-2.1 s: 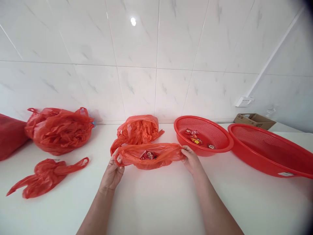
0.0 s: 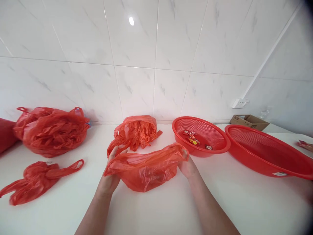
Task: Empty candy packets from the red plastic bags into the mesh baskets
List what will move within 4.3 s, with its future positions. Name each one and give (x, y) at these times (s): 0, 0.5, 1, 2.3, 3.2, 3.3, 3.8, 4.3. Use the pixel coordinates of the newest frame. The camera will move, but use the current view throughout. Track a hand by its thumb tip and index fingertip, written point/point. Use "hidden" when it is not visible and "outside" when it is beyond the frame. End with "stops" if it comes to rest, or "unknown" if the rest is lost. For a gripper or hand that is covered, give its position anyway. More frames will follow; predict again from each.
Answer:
red plastic bag with candy: (147, 170) (155, 172) (155, 172) (150, 172) (147, 169) (147, 169) (155, 172) (153, 173)
left hand: (117, 161)/(118, 152) (111, 161)/(118, 156) (132, 169)/(137, 161) (133, 164)/(136, 157) (135, 156)/(141, 157) (136, 155)/(141, 158) (147, 158)/(147, 161) (140, 157)/(141, 159)
right hand: (180, 152)/(176, 146) (188, 148)/(183, 144) (179, 156)/(171, 151) (166, 163)/(158, 157) (152, 163)/(153, 162) (152, 161)/(152, 160) (158, 160)/(153, 154) (172, 148)/(164, 151)

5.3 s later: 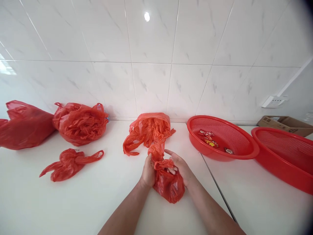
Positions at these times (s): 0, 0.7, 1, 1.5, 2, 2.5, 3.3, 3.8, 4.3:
left hand: (153, 154)/(164, 163) (175, 173)/(168, 153) (161, 158)/(164, 153) (165, 165)/(165, 154) (166, 161)/(170, 164) (164, 161)/(163, 156) (163, 159)/(160, 161) stops
right hand: (170, 159)/(165, 153) (172, 155)/(175, 163) (172, 155)/(172, 162) (175, 154)/(178, 163) (168, 164)/(166, 157) (171, 160)/(166, 164) (169, 165)/(167, 165) (172, 162)/(167, 164) (171, 163)/(167, 164)

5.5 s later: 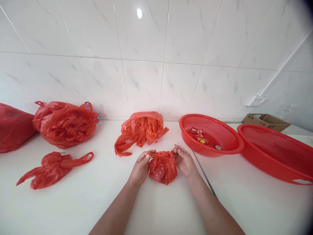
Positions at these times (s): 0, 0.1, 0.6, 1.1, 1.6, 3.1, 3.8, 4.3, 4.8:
red plastic bag with candy: (163, 167) (163, 164) (163, 158) (156, 165) (150, 174) (69, 176) stops
red plastic bag: (125, 143) (125, 143) (125, 143) hidden hidden (143, 153) (158, 153) (162, 175) (162, 160)
left hand: (150, 156)/(152, 159) (144, 153)/(146, 157) (139, 151)/(141, 153) (161, 171)/(158, 153) (149, 173)/(147, 166) (139, 161)/(143, 162) (138, 159)/(136, 162) (157, 172)/(156, 162) (153, 167)/(153, 170)
right hand: (177, 151)/(175, 148) (180, 149)/(181, 146) (181, 148)/(181, 144) (160, 170)/(156, 157) (169, 153)/(167, 149) (158, 164)/(156, 159) (180, 154)/(178, 152) (171, 159)/(168, 158) (182, 153)/(178, 147)

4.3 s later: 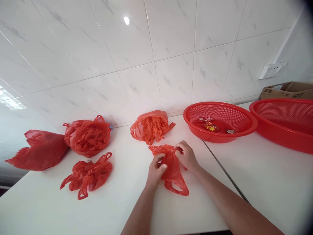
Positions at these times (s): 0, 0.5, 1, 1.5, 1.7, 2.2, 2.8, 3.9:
red plastic bag: (171, 166) (169, 153) (168, 149) (167, 152) (167, 151) (169, 150) (167, 151) (168, 157)
left hand: (167, 164)/(165, 156) (163, 161)/(163, 163) (151, 156)/(156, 155) (154, 157)/(155, 156) (146, 156)/(147, 155) (141, 155)/(141, 155) (143, 155)/(144, 152) (146, 154)/(148, 156)
right hand: (179, 151)/(175, 151) (189, 144)/(184, 139) (191, 137)/(191, 136) (178, 148)/(178, 149) (188, 142)/(190, 143) (190, 141)/(190, 141) (188, 139)/(187, 135) (187, 139)/(187, 138)

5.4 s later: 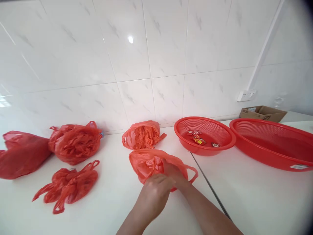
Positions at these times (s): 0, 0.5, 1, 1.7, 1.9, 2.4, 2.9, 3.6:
red plastic bag: (156, 166) (159, 175) (161, 173) (163, 176) (161, 172) (162, 168) (154, 166) (153, 166)
left hand: (164, 185)/(174, 185) (142, 186)/(150, 170) (148, 180)/(156, 171) (158, 188)/(163, 168) (160, 185)/(164, 167) (163, 185)/(163, 186) (156, 181)/(156, 186) (150, 179)/(153, 180)

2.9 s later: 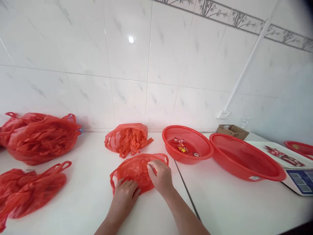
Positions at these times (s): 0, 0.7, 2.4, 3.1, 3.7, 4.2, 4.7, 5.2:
round red mesh basket: (187, 144) (189, 146) (213, 191) stops
bunch of red and yellow candy packets: (180, 145) (180, 145) (200, 191) (197, 176) (195, 163) (141, 169) (136, 169) (136, 169)
small candy packet with round white label: (196, 155) (196, 155) (196, 155) (196, 155) (196, 155) (196, 155) (196, 155) (189, 169)
left hand: (138, 188)/(137, 193) (132, 186)/(135, 186) (137, 186)/(138, 186) (137, 186)/(138, 187) (138, 192)/(143, 185) (138, 192)/(143, 189) (139, 190)/(143, 185) (139, 189)/(140, 173)
right hand: (151, 166)/(148, 164) (184, 171)/(181, 164) (208, 205)/(202, 176) unknown

